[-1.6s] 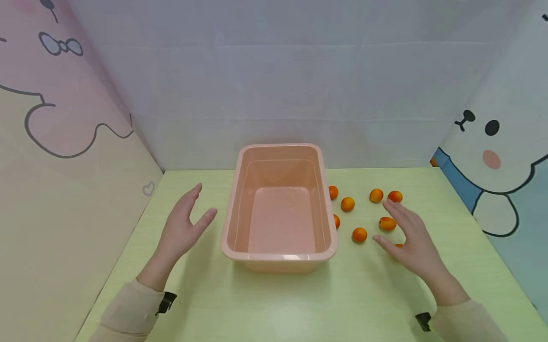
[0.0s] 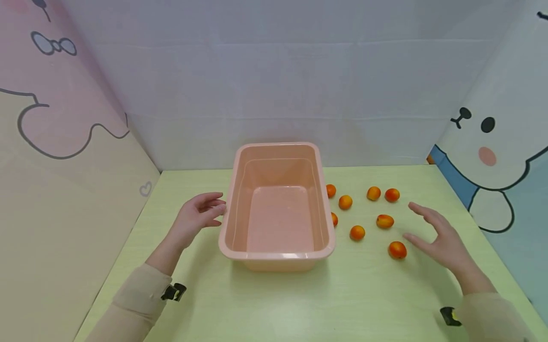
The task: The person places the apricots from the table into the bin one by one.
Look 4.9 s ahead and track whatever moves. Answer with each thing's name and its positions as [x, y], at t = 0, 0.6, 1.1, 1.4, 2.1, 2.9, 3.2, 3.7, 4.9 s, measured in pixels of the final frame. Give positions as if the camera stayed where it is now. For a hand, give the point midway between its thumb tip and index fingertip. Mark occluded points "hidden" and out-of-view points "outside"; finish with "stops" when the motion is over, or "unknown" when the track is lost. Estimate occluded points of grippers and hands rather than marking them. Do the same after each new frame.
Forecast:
right hand: [403, 218] [415, 208] [422, 199] [421, 198] [410, 220] [404, 230] [402, 234] [394, 242] [396, 247]

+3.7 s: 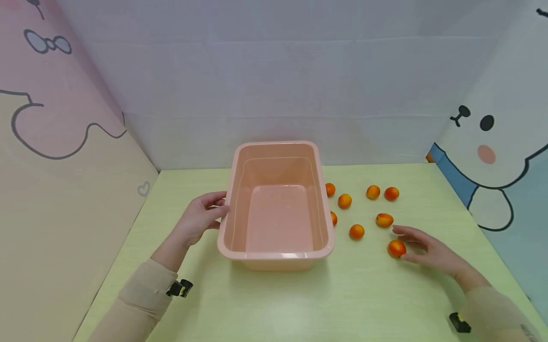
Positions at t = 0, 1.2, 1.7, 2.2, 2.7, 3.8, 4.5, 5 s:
red-orange apricot: [396, 248] [399, 248] [398, 236] [391, 219] [377, 199] [315, 142] [263, 146] [256, 162]
right hand: [394, 241] [395, 246] [395, 235] [388, 218] [374, 198] [312, 142] [261, 146] [254, 164]

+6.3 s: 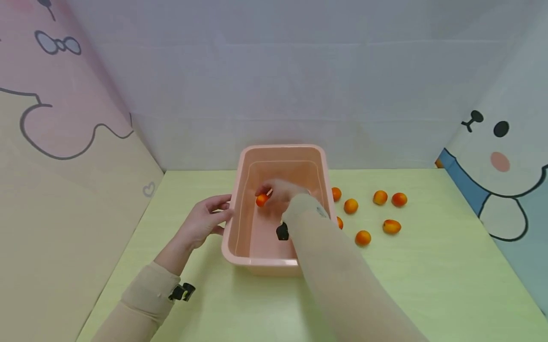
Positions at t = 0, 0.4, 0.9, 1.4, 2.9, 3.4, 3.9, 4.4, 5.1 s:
red-orange apricot: [262, 200] [269, 209] [273, 211] stops
right hand: [257, 203] [262, 210] [268, 213] [268, 206] [258, 144] [304, 144] [361, 171] [381, 201] [386, 218]

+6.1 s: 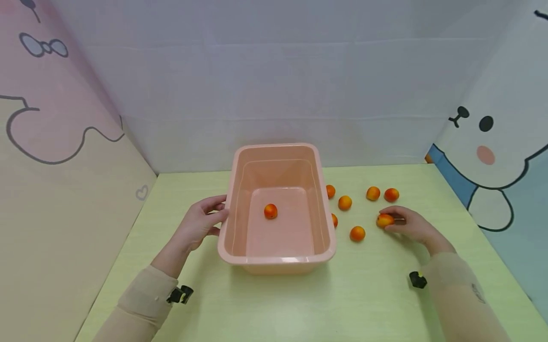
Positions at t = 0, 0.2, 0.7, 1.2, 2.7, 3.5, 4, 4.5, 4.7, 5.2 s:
oblong yellow-orange apricot: [385, 220] [385, 215] [371, 184] [328, 147] [267, 159] [260, 181] [264, 191] [266, 194] [266, 197] [270, 199]
right hand: [380, 219] [380, 215] [368, 184] [325, 148] [263, 161] [255, 183] [259, 194] [260, 198] stops

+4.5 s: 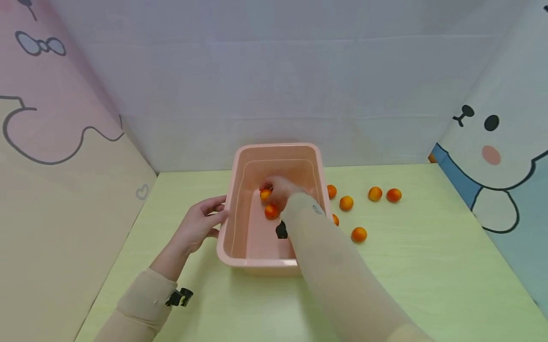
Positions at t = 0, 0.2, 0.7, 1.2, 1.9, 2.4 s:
right hand: [261, 198] [261, 199] [264, 200] [264, 198] [251, 161] [262, 152]

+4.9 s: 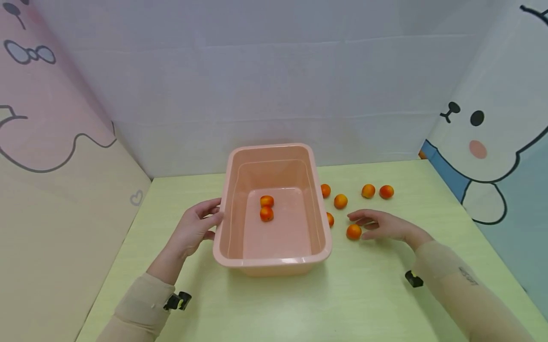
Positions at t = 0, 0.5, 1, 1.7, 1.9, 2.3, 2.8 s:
round orange apricot: [354, 232] [353, 231] [355, 222] [337, 168] [321, 162] [271, 164] [244, 159]
right hand: [353, 226] [351, 229] [353, 221] [336, 169] [320, 164] [272, 165] [245, 160]

